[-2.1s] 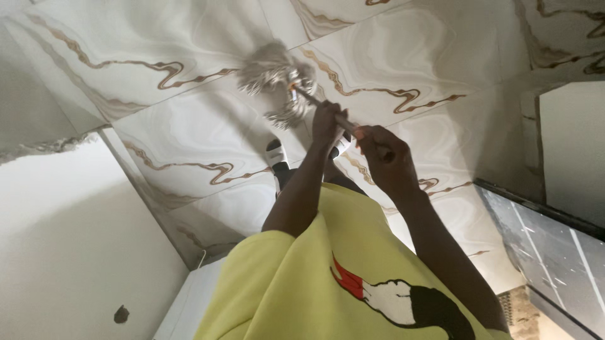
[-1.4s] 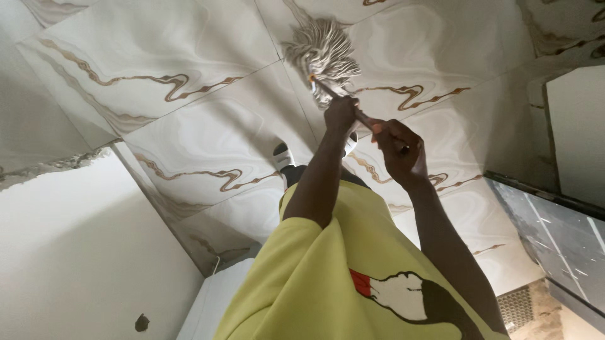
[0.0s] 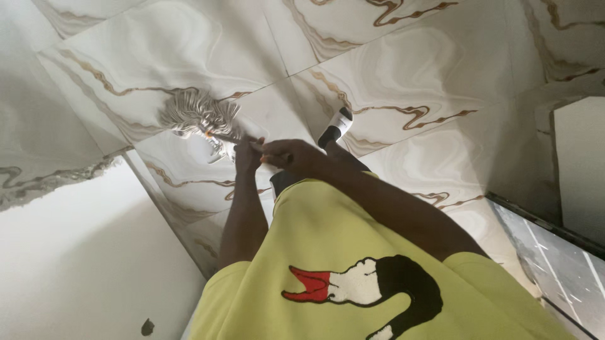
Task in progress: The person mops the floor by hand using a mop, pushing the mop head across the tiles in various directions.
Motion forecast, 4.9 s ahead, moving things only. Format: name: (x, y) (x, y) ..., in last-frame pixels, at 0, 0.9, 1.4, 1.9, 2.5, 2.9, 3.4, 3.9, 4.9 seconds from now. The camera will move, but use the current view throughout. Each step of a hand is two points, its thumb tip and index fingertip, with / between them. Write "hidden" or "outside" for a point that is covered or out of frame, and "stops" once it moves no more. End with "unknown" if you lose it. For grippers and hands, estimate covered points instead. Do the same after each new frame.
string mop with brown handle: (209, 134) outside (414, 17) (273, 52) (344, 43) (514, 59) (574, 81) (541, 64) outside
left hand: (263, 138)/(255, 141) (439, 68)/(429, 65) (437, 89)/(417, 87) (322, 103)/(310, 96) (376, 91)/(365, 90) (458, 111)/(458, 106) (485, 122)/(494, 112) (493, 123)/(498, 114) (510, 22)/(523, 22)
right hand: (266, 161)/(262, 152) (459, 60)/(474, 69) (483, 78)/(478, 72) (351, 91)/(342, 92) (438, 81)/(426, 87) (574, 98)/(565, 97) (568, 119)/(561, 125) (567, 148)/(553, 131) (499, 38)/(491, 43)

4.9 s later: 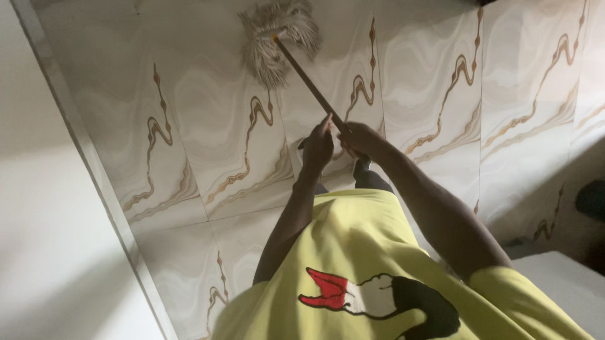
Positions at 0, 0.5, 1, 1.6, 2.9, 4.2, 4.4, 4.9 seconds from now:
string mop with brown handle: (277, 41) (258, 3) (294, 58) outside outside outside outside outside
left hand: (328, 130)/(330, 114) (318, 109)/(306, 106) (355, 154)/(348, 155) (324, 94)/(319, 95) (354, 115)/(347, 108) outside outside outside
right hand: (338, 134)/(340, 139) (323, 112)/(318, 113) (363, 177)/(358, 179) (330, 109)/(325, 109) (363, 119)/(356, 114) outside outside outside

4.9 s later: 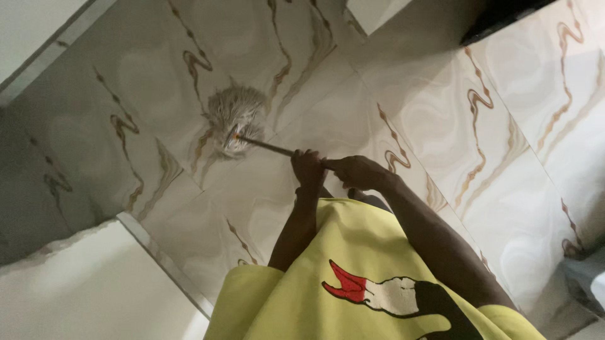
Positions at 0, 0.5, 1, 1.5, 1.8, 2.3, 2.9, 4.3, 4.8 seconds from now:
string mop with brown handle: (238, 137) (172, 174) (202, 143) (327, 67) (357, 49) (270, 72) (138, 140) (334, 12) (324, 38)
left hand: (323, 156)/(319, 160) (233, 167)/(220, 171) (256, 144)/(250, 146) (355, 95)/(348, 97) (398, 91)/(386, 95) (344, 95)/(342, 99) (212, 148)/(201, 153) (377, 84)/(365, 81) (371, 99)/(360, 101)
right hand: (338, 178)/(323, 162) (217, 193)/(216, 185) (239, 164)/(241, 163) (337, 92)/(339, 96) (398, 69)/(393, 82) (357, 71)/(346, 80) (192, 165)/(189, 160) (389, 53)/(381, 65) (370, 68)/(364, 76)

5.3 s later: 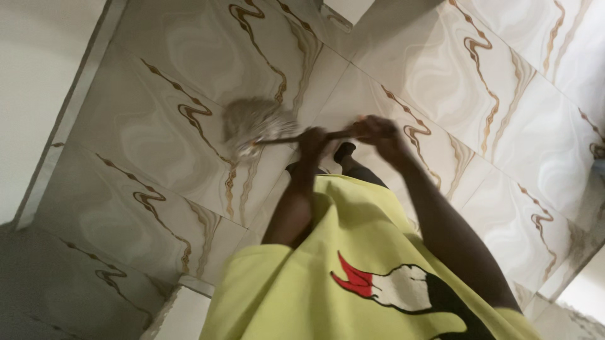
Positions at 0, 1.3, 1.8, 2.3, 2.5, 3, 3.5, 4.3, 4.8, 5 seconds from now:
string mop with brown handle: (256, 144) (469, 139) (487, 153) (410, 116) (364, 110) (310, 114) (426, 169) (454, 218) (335, 165) (299, 158)
left hand: (334, 136)/(325, 140) (457, 180)/(443, 178) (480, 201)/(468, 197) (428, 160)/(417, 158) (390, 147)/(384, 146) (330, 152)/(320, 149) (410, 202)/(404, 200) (444, 251)/(437, 246) (354, 193)/(353, 189) (323, 181)/(316, 178)
right hand: (365, 124)/(356, 126) (517, 210)/(510, 204) (551, 225)/(529, 228) (495, 175)/(477, 183) (455, 154)/(439, 162) (373, 175)/(366, 171) (479, 257)/(469, 248) (519, 306)/(500, 309) (416, 233)/(405, 228) (363, 213)/(351, 211)

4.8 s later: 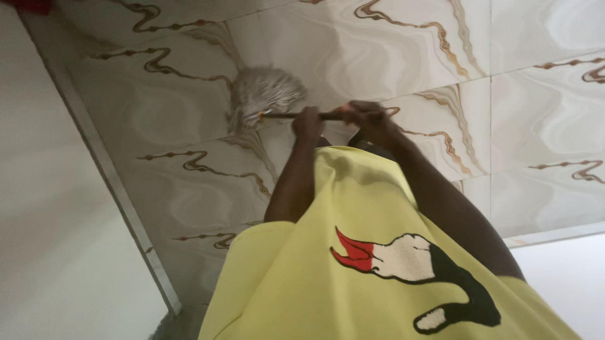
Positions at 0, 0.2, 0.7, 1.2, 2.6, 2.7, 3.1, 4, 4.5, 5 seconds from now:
string mop with brown handle: (261, 115) (231, 135) (280, 110) (452, 73) (257, 151) (256, 149) (336, 121) (490, 123) (332, 109) (312, 114)
left hand: (319, 118)/(317, 116) (287, 131)/(281, 134) (324, 120)/(317, 122) (437, 103)/(436, 107) (312, 149)/(305, 150) (314, 149)/(305, 151) (378, 137)/(370, 138) (495, 174)/(486, 170) (368, 141)/(366, 140) (354, 133)/(347, 134)
right hand: (348, 111)/(344, 115) (297, 134)/(293, 141) (343, 136)/(342, 138) (483, 128)/(480, 128) (339, 153)/(336, 160) (338, 157)/(336, 165) (428, 161)/(418, 168) (572, 198)/(549, 206) (435, 158)/(423, 166) (401, 153)/(390, 151)

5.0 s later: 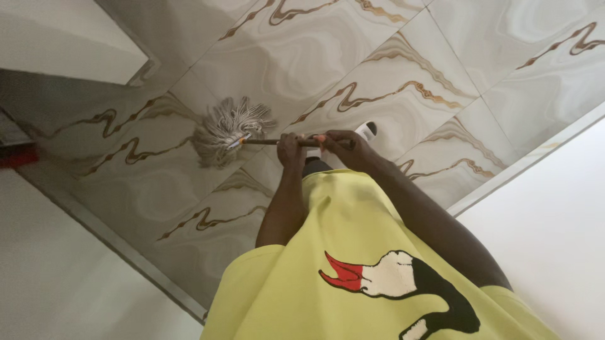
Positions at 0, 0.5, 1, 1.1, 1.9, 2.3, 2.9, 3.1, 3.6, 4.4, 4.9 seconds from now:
string mop with brown handle: (244, 142) (369, 42) (504, 33) (507, 43) outside outside outside outside (578, 53) outside outside
left hand: (302, 134)/(297, 139) (396, 84)/(390, 83) (479, 105)/(475, 99) (482, 117)/(478, 111) (381, 48)/(378, 46) (309, 34)/(306, 31) (427, 41)/(424, 39) (469, 78)/(469, 74) (501, 124)/(504, 122) outside outside
right hand: (323, 140)/(317, 142) (445, 91)/(441, 84) (527, 103)/(529, 98) (536, 108)/(536, 103) (425, 30)/(414, 33) outside (509, 17)/(516, 6) (578, 49)/(582, 45) outside/(588, 98) outside outside

